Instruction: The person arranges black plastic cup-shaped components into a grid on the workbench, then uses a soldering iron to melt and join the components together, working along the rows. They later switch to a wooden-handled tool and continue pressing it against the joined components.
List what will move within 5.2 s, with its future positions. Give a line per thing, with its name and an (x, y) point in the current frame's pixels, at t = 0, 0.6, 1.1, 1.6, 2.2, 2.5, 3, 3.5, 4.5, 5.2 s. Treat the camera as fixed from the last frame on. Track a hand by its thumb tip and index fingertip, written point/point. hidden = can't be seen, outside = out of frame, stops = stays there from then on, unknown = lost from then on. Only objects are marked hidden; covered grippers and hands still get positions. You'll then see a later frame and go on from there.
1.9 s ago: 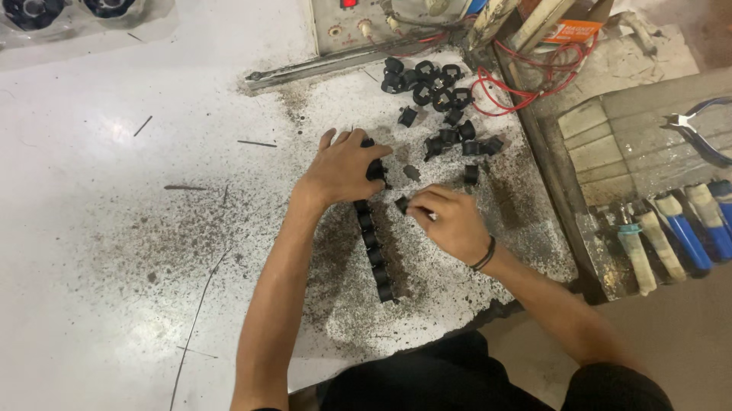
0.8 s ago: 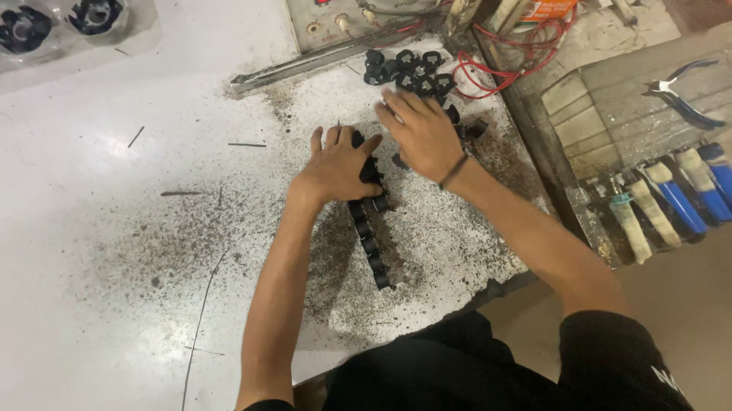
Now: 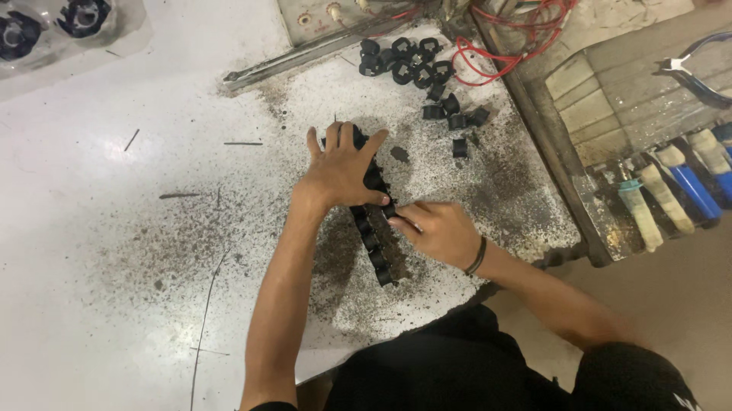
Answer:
black plastic cup component: (432, 112) (423, 230) (398, 230) stops
black plastic cup component: (460, 148) (460, 148) (462, 146) (406, 250) hidden hidden hidden hidden (401, 251) (401, 251)
black plastic cup component: hidden hidden hidden (457, 121) (435, 198) (412, 270) hidden hidden (407, 266) (407, 266)
black plastic cup component: (479, 116) (479, 116) (479, 116) (479, 116) (479, 116) (479, 116) (470, 145) (432, 138) (370, 128) hidden
left hand: (385, 210)/(383, 132) (393, 226)/(390, 130) (389, 224)/(386, 132) (393, 232)/(392, 228) (400, 255)/(403, 245) (396, 258)/(399, 247) (398, 268)/(399, 261) (418, 286)/(415, 240) (352, 134)/(354, 122) (368, 133)/(373, 121)
right hand: (394, 220)/(400, 214) (424, 242)/(427, 224) (450, 159)/(473, 147) (411, 266)/(413, 252) (437, 206)/(432, 185) (422, 282)/(418, 267) (468, 146)/(464, 134) (455, 168)/(450, 144) (394, 94)/(388, 78) (383, 117)/(394, 119)

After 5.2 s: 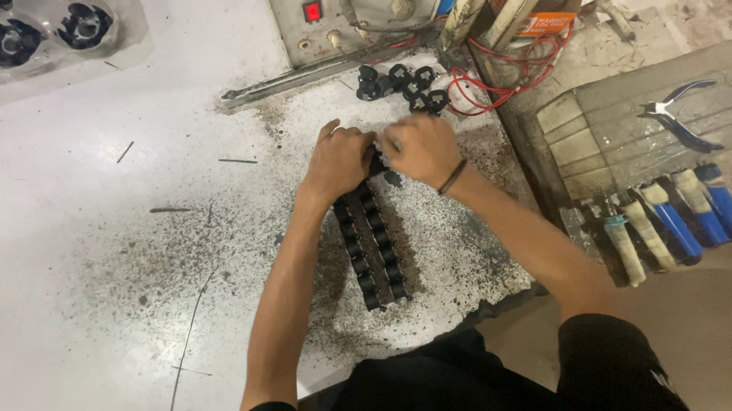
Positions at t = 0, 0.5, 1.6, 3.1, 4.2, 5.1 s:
black plastic cup component: hidden (399, 163) hidden hidden hidden (385, 176)
black plastic cup component: hidden hidden (404, 136) hidden hidden (391, 192)
left hand: (367, 154)/(372, 141) (377, 172)/(384, 150) (383, 192)/(388, 145) (392, 206)/(390, 144) (400, 246)/(405, 153) (410, 250)/(402, 232)
right hand: (382, 139)/(393, 142) (412, 173)/(406, 155) (418, 151)/(406, 130) (427, 131)/(422, 110) (438, 245)/(440, 222) (444, 245)/(447, 242)

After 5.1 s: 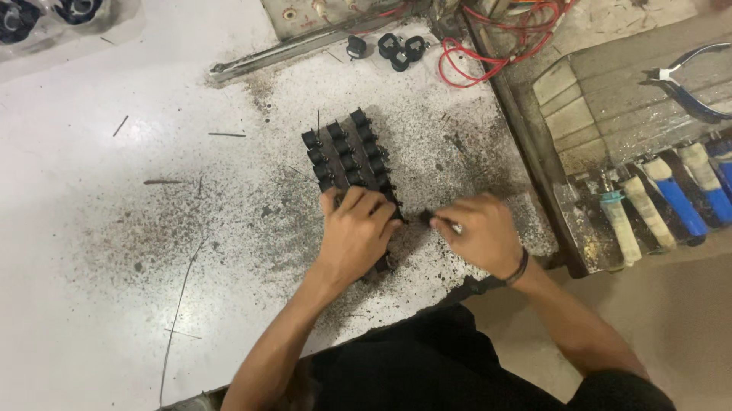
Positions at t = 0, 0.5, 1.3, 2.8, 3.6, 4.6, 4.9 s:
black plastic cup component: (427, 217) (403, 234) stops
black plastic cup component: (400, 62) (400, 62) (443, 158) (447, 166) (440, 166) hidden hidden
black plastic cup component: (415, 47) (415, 47) (415, 47) (415, 47) (415, 47) (415, 47) (421, 68)
left hand: (399, 225)/(391, 206) (391, 222)/(393, 218) (370, 223)/(388, 215) (375, 208)/(385, 204) (404, 235)/(401, 227) (404, 243)/(404, 235) (409, 257)/(406, 244)
right hand: (436, 221)/(439, 218) (415, 95)/(408, 75) (452, 173)/(444, 149) (428, 223)/(419, 188) (457, 174)/(448, 158) (436, 84)/(426, 65) (421, 67)/(420, 62)

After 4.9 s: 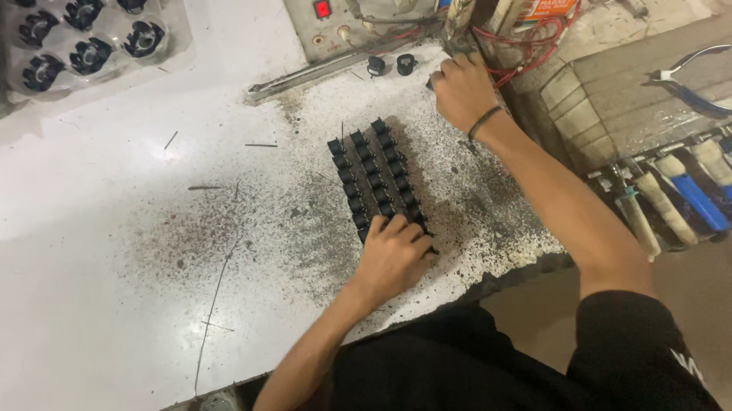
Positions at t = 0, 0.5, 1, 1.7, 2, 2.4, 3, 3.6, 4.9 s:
black plastic cup component: (432, 83) (399, 139) (433, 142) (431, 139) (432, 134) (433, 128) hidden hidden hidden
black plastic cup component: (376, 65) (376, 65) (376, 65) (376, 65) (376, 65) (376, 65) (376, 65) (378, 88) hidden
left hand: (425, 257)/(422, 244) (345, 129)/(344, 116) (382, 133)/(391, 117) (392, 149)/(396, 118) (391, 151)/(392, 114) (344, 145)/(342, 135) (333, 132)/(334, 120) (333, 131)/(331, 116) (358, 120)/(359, 104)
right hand: (432, 82)/(431, 78) (405, 130)/(396, 119) (439, 157)/(442, 137) (445, 150)/(425, 132) (464, 155)/(448, 135) (441, 136)/(450, 137) (335, 123)/(352, 128) (364, 94)/(368, 71) (403, 70)/(387, 52)

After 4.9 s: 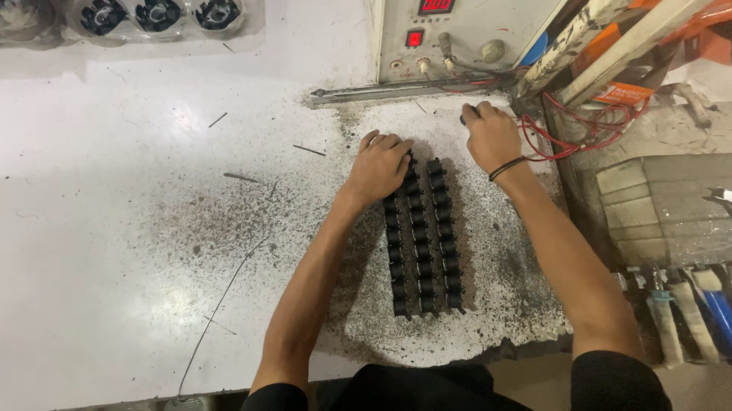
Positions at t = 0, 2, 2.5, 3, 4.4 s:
thin solder wire: (217, 306) (217, 306) (217, 306) (217, 306) (344, 380)
black plastic cup component: (468, 115) (428, 152) stops
right hand: (467, 118)/(457, 97) (546, 270)/(554, 255) (540, 269)/(550, 255) (509, 289)/(520, 275) (639, 338)/(655, 332)

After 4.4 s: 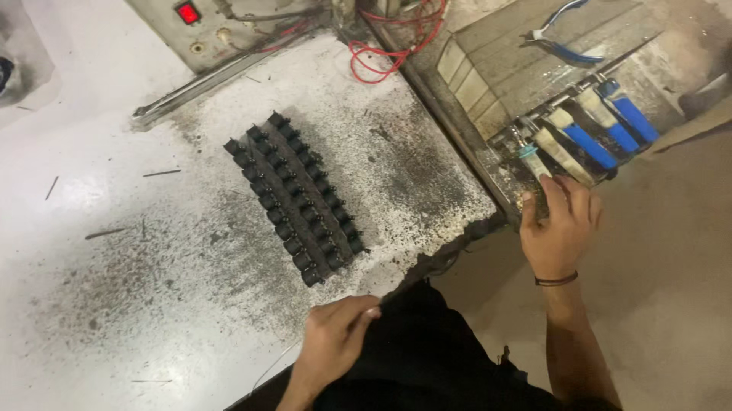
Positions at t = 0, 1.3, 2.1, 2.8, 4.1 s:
thin solder wire: (272, 365) (304, 340) (298, 338) (300, 339) (310, 345)
left hand: (371, 310)/(376, 301) (411, 287)/(409, 281) (409, 283)/(409, 278) (409, 290)/(409, 281) (401, 290)/(403, 283)
right hand: (528, 194)/(538, 182) (506, 254)/(513, 249) (467, 214)/(470, 205) (536, 182)/(543, 170) (550, 167)/(561, 147)

